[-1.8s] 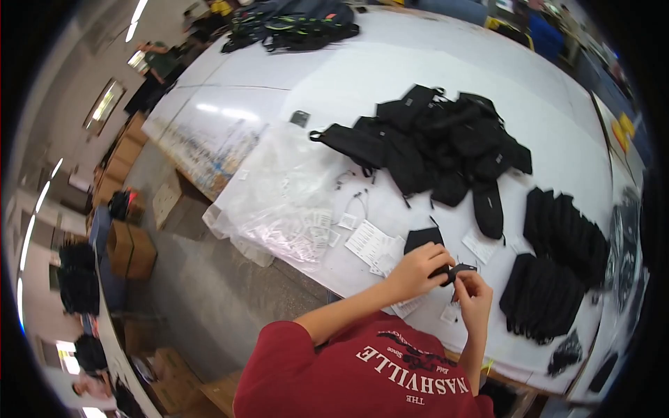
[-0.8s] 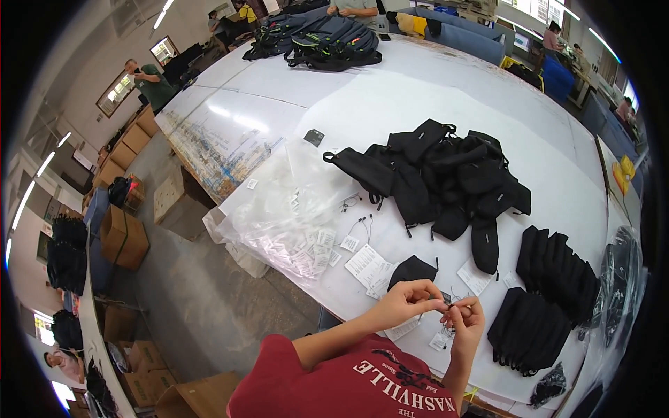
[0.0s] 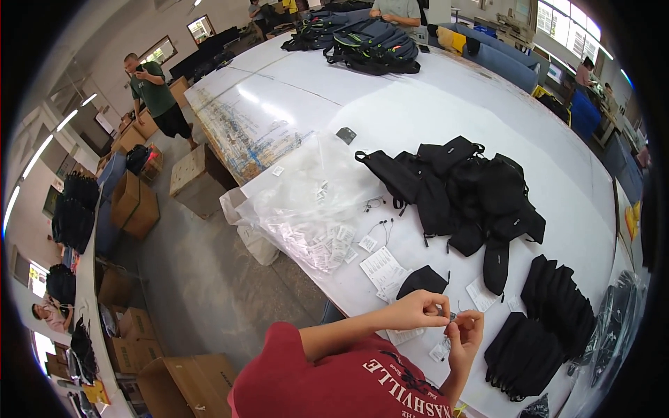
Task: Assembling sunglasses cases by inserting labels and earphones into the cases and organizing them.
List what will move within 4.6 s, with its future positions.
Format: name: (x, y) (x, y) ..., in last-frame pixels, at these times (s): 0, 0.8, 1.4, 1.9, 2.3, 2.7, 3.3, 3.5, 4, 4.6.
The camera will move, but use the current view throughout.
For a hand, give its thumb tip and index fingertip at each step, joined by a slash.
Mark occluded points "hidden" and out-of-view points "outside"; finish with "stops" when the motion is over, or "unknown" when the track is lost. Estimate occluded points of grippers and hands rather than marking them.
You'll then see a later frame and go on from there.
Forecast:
black zippered case: (423, 281) (441, 293) (442, 312) (453, 306) (458, 304) (455, 319) (461, 312) (460, 313) (458, 311) (454, 322)
black and white hang tag: (450, 327) (462, 341) (481, 329) (495, 329) (498, 335) (495, 332) (492, 326) (487, 329) (470, 323) hidden
left hand: (445, 324)/(441, 321) (463, 328)/(461, 325) (460, 314)/(455, 296) (447, 300)/(450, 290) (453, 295)/(455, 286) (447, 315)/(449, 302) (448, 308)/(451, 298) (448, 308)/(454, 302) (445, 313)/(452, 310) (447, 315)/(454, 310)
right hand: (450, 323)/(461, 317) (501, 317)/(506, 312) (508, 327)/(513, 320) (518, 335)/(521, 328) (517, 343)/(519, 338) (526, 351)/(528, 348) (520, 348)/(522, 346) (495, 330)/(498, 325) (463, 318)/(467, 315) (460, 321)/(463, 318)

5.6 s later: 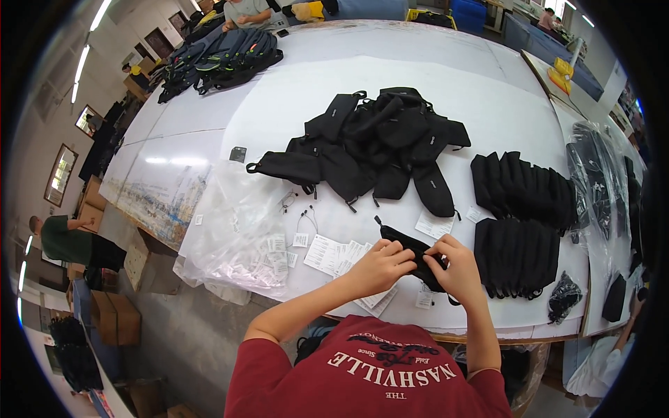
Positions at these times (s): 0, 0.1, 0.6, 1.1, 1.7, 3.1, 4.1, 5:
black zippered case: (419, 259) (420, 261) (415, 274) (406, 282) (403, 282) (400, 323) (402, 311) (415, 314)
black and white hang tag: hidden hidden hidden hidden hidden hidden (511, 266) (470, 256)
left hand: (401, 271)/(409, 267) (403, 278)/(411, 272) (405, 278)/(406, 272) (396, 282)/(398, 275) (390, 283)/(393, 277) (374, 331)/(372, 320) (384, 321)/(384, 309) (410, 322)/(401, 312)
right hand: (429, 258)/(433, 254) (430, 257)/(434, 254) (422, 272)/(425, 269) (412, 278)/(415, 275) (408, 281)/(411, 278) (426, 317)/(414, 312) (514, 273)/(507, 272) (476, 262)/(463, 268)

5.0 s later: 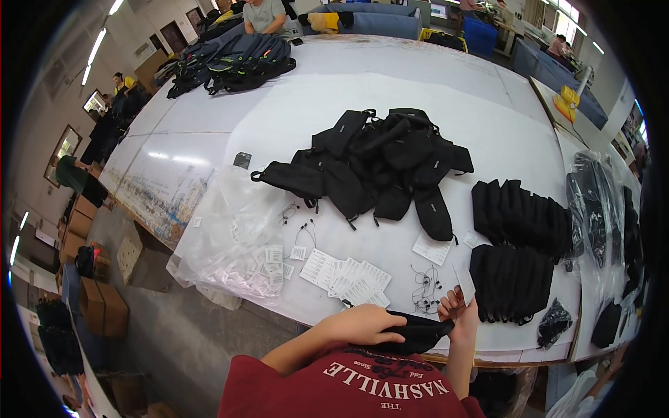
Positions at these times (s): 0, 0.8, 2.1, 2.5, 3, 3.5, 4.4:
black zippered case: (408, 333) (413, 338) (398, 328) (396, 327) (395, 326) (395, 329) (394, 307)
left hand: (402, 341)/(393, 331) (401, 344)/(394, 336) (420, 278)/(431, 266) (421, 265)/(430, 252) (418, 270)/(431, 253) (403, 287)/(416, 280) (306, 253)/(307, 243)
right hand: (470, 286)/(457, 291) (460, 288)/(450, 295) (415, 342)/(424, 341) (414, 342)/(421, 340) (413, 341)/(420, 340) (412, 342)/(420, 340) (414, 324)/(425, 320)

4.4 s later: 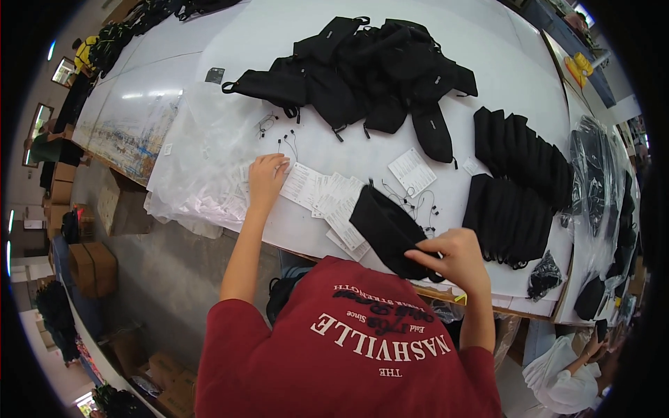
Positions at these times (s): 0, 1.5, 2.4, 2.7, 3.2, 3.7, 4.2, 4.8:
black zippered case: (390, 232) (417, 202) (382, 147) (400, 163) (414, 219) (568, 244) (547, 238) hidden
left hand: (289, 168)/(290, 157) (417, 208)/(420, 198) (356, 140)/(370, 131) (359, 155)/(378, 144) (371, 213)/(378, 193) (343, 212)/(337, 177) (218, 143)/(205, 131) (228, 152)/(222, 134)
right hand: (412, 254)/(424, 250) (466, 170)/(472, 167) (395, 246)/(398, 219) (409, 211)/(415, 173) (446, 234)/(450, 219) (554, 266)/(570, 257) (539, 266)/(555, 251) (545, 257)/(563, 243)

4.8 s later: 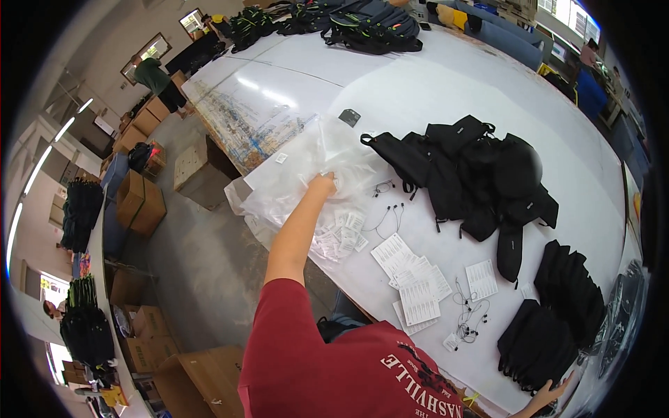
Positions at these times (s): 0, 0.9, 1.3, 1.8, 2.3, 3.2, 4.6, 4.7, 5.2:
black and white hang tag: (420, 300) (420, 300) (420, 300) (420, 300) (422, 304) (419, 300) (440, 305) stops
black tag string: hidden hidden hidden hidden (457, 318) (473, 328) (448, 309) (448, 309) (449, 315)
handful of white sachets: (328, 176) (332, 170) (313, 157) (433, 224) (437, 239) stops
left hand: (327, 191)/(326, 172) (336, 177)/(329, 172) (318, 160)/(311, 163) (433, 235)/(430, 221) (412, 300)/(410, 276) (408, 298)/(407, 288) (439, 308)/(438, 300) (439, 308)/(439, 300) (440, 312)/(438, 306)
right hand: (553, 381)/(573, 370) (557, 360)/(566, 358) (550, 366)/(564, 357) (495, 320)/(497, 314) (451, 291)/(456, 290) (491, 327)/(487, 331) (451, 311)/(453, 311) stops

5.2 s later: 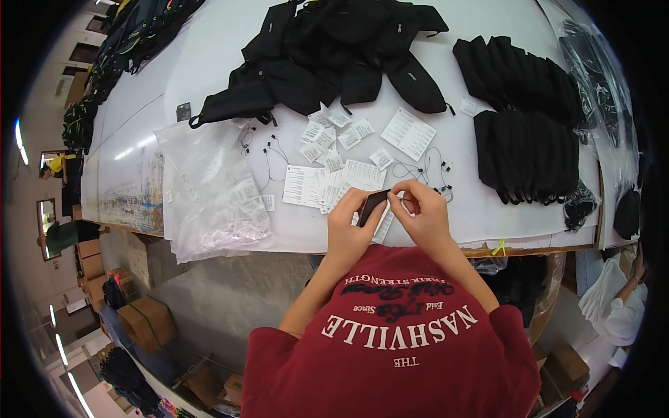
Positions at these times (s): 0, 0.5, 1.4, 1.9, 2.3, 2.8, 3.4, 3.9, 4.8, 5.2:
black zippered case: (235, 103) (235, 103) (253, 92) (245, 91) (224, 111) (308, 166) (307, 187) (311, 206) (342, 227) (334, 235)
black and white hang tag: (372, 207) (375, 222) (388, 193) (363, 201) (365, 197) (373, 190) (364, 208) (348, 230) (389, 268) (389, 266)
black tag string: (399, 196) (399, 192) (418, 181) (393, 178) (393, 176) (378, 161) (360, 181) (332, 199) hidden hidden
left hand: (382, 205)/(375, 200) (380, 197)/(387, 195) (233, 116)/(222, 111) (231, 120)/(222, 117) (242, 127)/(231, 129) (366, 173)/(358, 168) (350, 194)/(350, 187) (325, 213)/(320, 208) (328, 235)/(333, 233) (351, 252)/(356, 253)
right hand: (391, 198)/(396, 194) (394, 198)/(398, 194) (404, 186)/(406, 187) (385, 184)/(388, 186) (383, 185)/(385, 185) (375, 163)/(377, 165) (363, 181)/(363, 180) (336, 201)/(334, 198) (341, 228)/(331, 226) (349, 242)/(340, 235)

